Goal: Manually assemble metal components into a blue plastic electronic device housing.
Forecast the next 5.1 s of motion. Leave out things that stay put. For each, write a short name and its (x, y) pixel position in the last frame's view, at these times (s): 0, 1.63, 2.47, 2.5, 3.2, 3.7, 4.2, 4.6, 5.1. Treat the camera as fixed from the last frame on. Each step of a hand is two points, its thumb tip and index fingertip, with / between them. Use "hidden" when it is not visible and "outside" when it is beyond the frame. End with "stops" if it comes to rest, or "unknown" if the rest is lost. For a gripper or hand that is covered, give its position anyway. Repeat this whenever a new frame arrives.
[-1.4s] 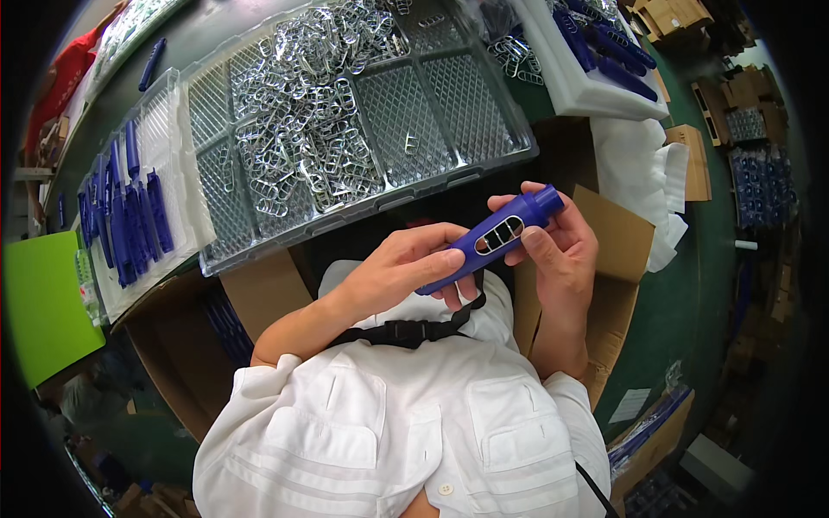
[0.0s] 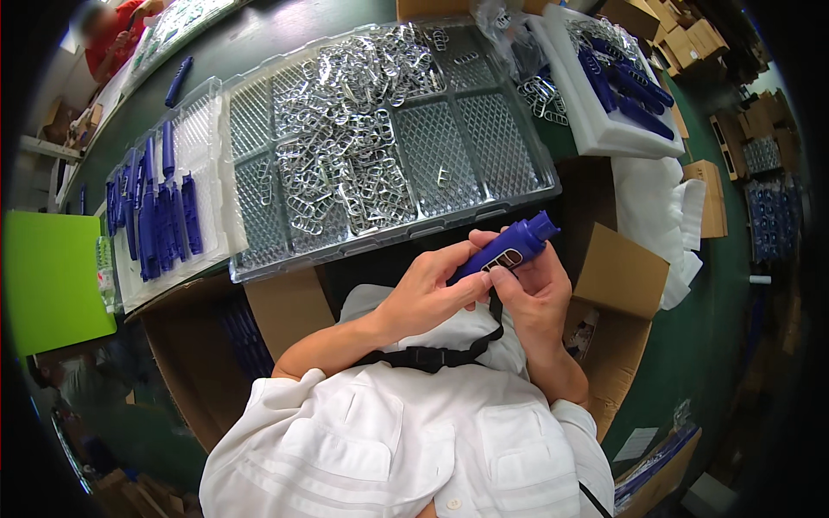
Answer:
blue plastic housing: (503, 251) (434, 210) (378, 194) (377, 191) (452, 128) (491, 157) (397, 152) (301, 206) (314, 208)
chrome button trim: (501, 262) (438, 209) (382, 201) (381, 198) (453, 124) (492, 161) (584, 49) hidden hidden
left hand: (489, 275)/(490, 273) (423, 232)/(441, 227) (376, 214)/(391, 221) (372, 209)/(387, 216) (435, 132)/(456, 152) (482, 166)/(483, 167) (367, 150)/(402, 148) (272, 216)/(325, 185) (283, 205)/(335, 183)
right hand: (495, 269)/(501, 233) (423, 216)/(417, 183) (375, 206)/(369, 161) (371, 204)/(362, 160) (462, 142)/(447, 109) (512, 148)/(480, 134) (604, 36)/(593, 37) (545, 32)/(540, 22) (401, 95)/(399, 94)

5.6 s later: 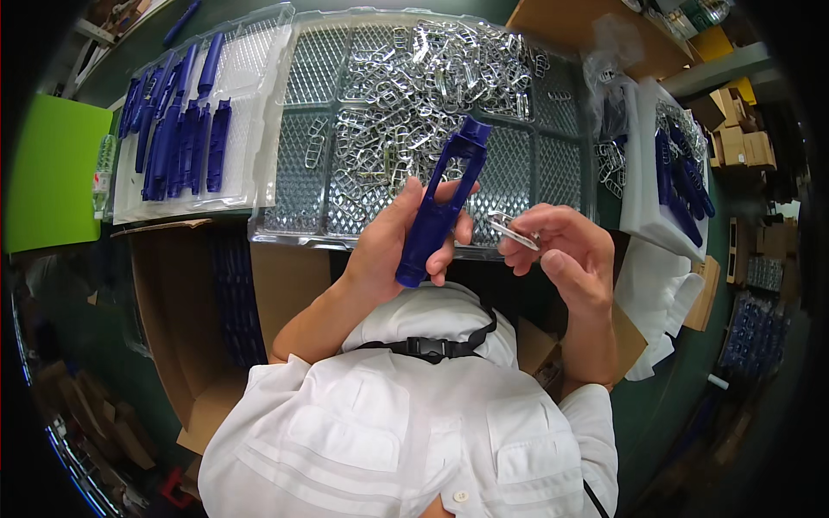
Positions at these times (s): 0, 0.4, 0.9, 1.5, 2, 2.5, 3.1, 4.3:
blue plastic housing: (443, 201) (481, 225) (489, 237) (502, 242) (503, 245) (507, 234) (509, 232) (560, 250)
chrome button trim: (513, 232) (564, 238) (561, 239) (518, 234) (501, 240) (498, 240) (497, 234) (572, 244)
left hand: (407, 175)/(470, 183) (448, 198)/(493, 203) (459, 210)/(499, 216) (476, 224)/(506, 225) (479, 230)/(507, 235) (490, 246)/(494, 248) (494, 241)/(490, 252) (480, 289)/(494, 230)
right hand: (532, 258)/(521, 219) (567, 245)/(575, 235) (573, 244)/(584, 219) (540, 228)/(548, 215) (525, 228)/(530, 223) (531, 220)/(560, 192) (513, 226)/(527, 208) (595, 258)/(594, 202)

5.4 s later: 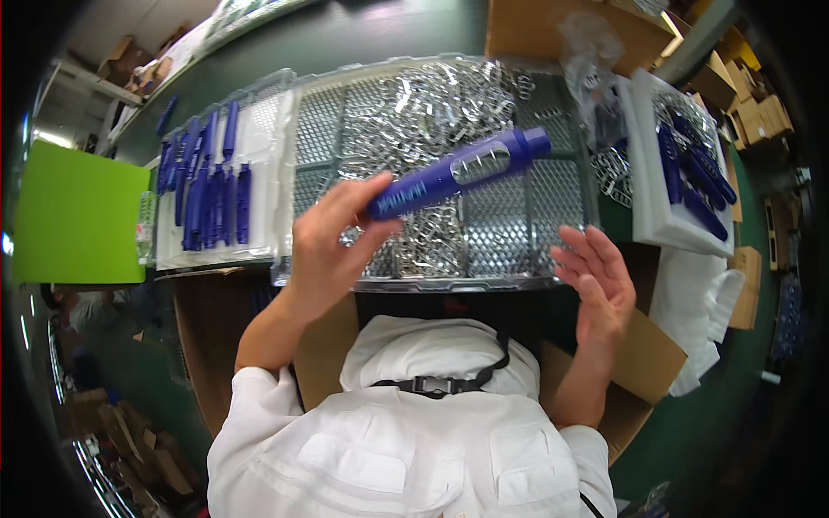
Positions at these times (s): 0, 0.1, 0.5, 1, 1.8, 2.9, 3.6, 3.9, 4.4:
blue plastic housing: (456, 174) (387, 87) (318, 45) (310, 40) (295, 100) stops
chrome button trim: (481, 163) (407, 66) hidden hidden hidden hidden hidden hidden hidden
blue plastic housing: hidden hidden hidden (553, 411) (623, 424) (553, 453) (581, 461) (581, 461) hidden
blue plastic housing with chrome trim: hidden hidden hidden (534, 397) (534, 397) (534, 397) (552, 413) (594, 404) (574, 382)
left hand: (394, 223)/(389, 175) (346, 138)/(336, 105) (290, 40)/(315, 50) (292, 32)/(301, 21) (531, 320)/(545, 315) (516, 314)/(524, 311) (532, 324)/(536, 322) (537, 345)/(547, 343) (546, 348)/(565, 318)
right hand: (585, 274)/(590, 225) (593, 287)/(598, 246) (668, 363)/(675, 344) (563, 434)/(563, 430) (597, 426)/(589, 413) (535, 450)/(542, 450) (539, 413)/(540, 415) (583, 420)/(590, 414) (592, 404)/(598, 391)

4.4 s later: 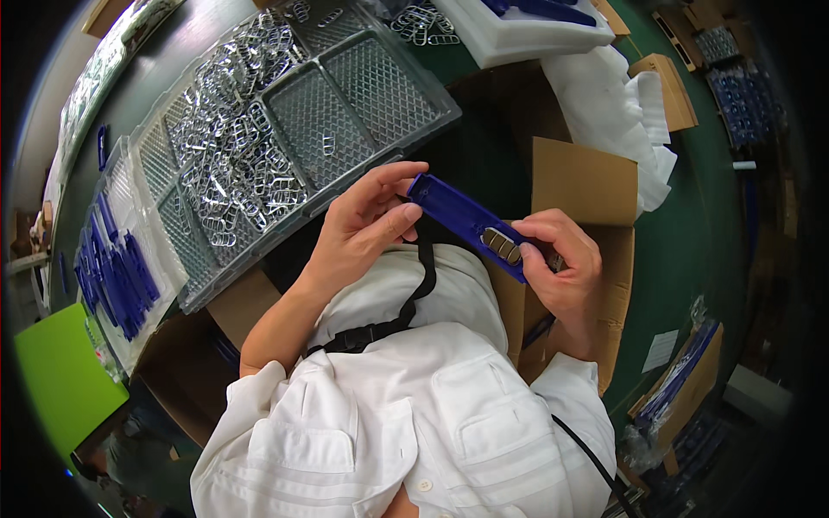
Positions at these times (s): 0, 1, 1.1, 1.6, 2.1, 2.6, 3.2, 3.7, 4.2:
blue plastic housing with chrome trim: (477, 228) (431, 218) (432, 218) (432, 225) (434, 228) (435, 230) (430, 226) (427, 227) (422, 246)
left hand: (416, 208)/(422, 167) (354, 226)/(350, 181) (354, 224)/(349, 182) (352, 230)/(351, 201) (356, 212)/(363, 248) (359, 215)/(361, 256) (355, 217)/(364, 259) (367, 237)/(384, 251) (418, 262)/(418, 258)
right hand: (529, 244)/(521, 225) (502, 265)/(508, 205) (500, 264)/(506, 203) (509, 223)/(502, 213) (520, 206)/(509, 237) (524, 204)/(510, 236) (529, 189)/(504, 224) (505, 182)/(499, 211) (469, 198)/(471, 218)

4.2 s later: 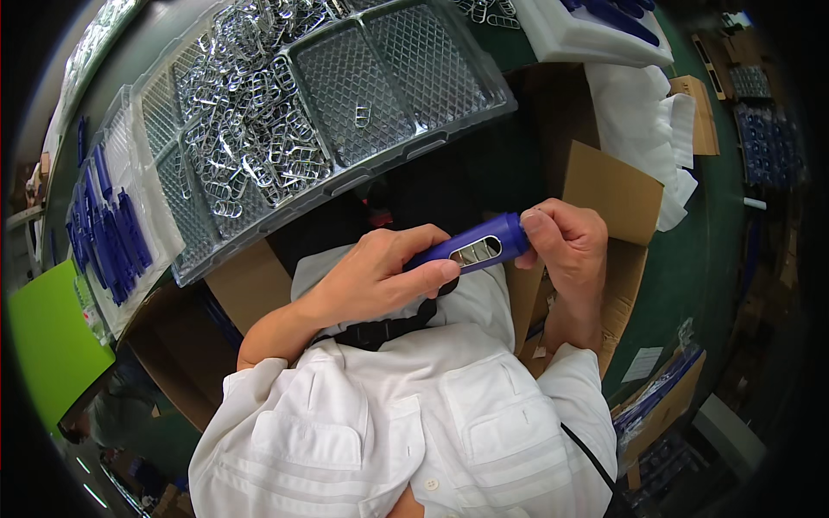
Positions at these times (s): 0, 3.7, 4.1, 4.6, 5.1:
blue plastic housing with chrome trim: (464, 251) (498, 225) (493, 254) (493, 248) (480, 255)
left hand: (455, 267)/(449, 258) (439, 216)/(434, 169) (491, 280)/(495, 226) (426, 254)/(436, 220) (413, 258)/(418, 233)
right hand: (524, 209)/(518, 227) (572, 254)/(566, 214) (550, 269)/(546, 228) (566, 276)/(570, 234) (555, 276)/(553, 248)

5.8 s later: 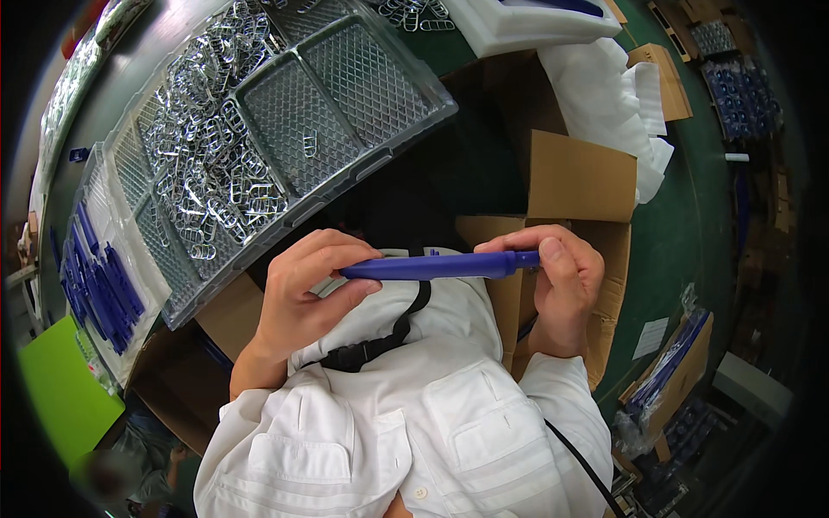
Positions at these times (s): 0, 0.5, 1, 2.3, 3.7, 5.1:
blue plastic housing with chrome trim: (438, 265) (434, 257) (429, 258) (428, 252) (414, 250) (488, 268)
left hand: (377, 285)/(376, 257) (373, 279)/(375, 253) (371, 279)/(371, 255) (367, 281)/(373, 263) (363, 283)/(363, 260) (403, 267)/(426, 253)
right hand: (550, 240)/(510, 237) (540, 252)/(516, 230) (518, 260)/(509, 232) (514, 242)/(508, 218) (499, 248)/(490, 227) (563, 264)/(547, 224)

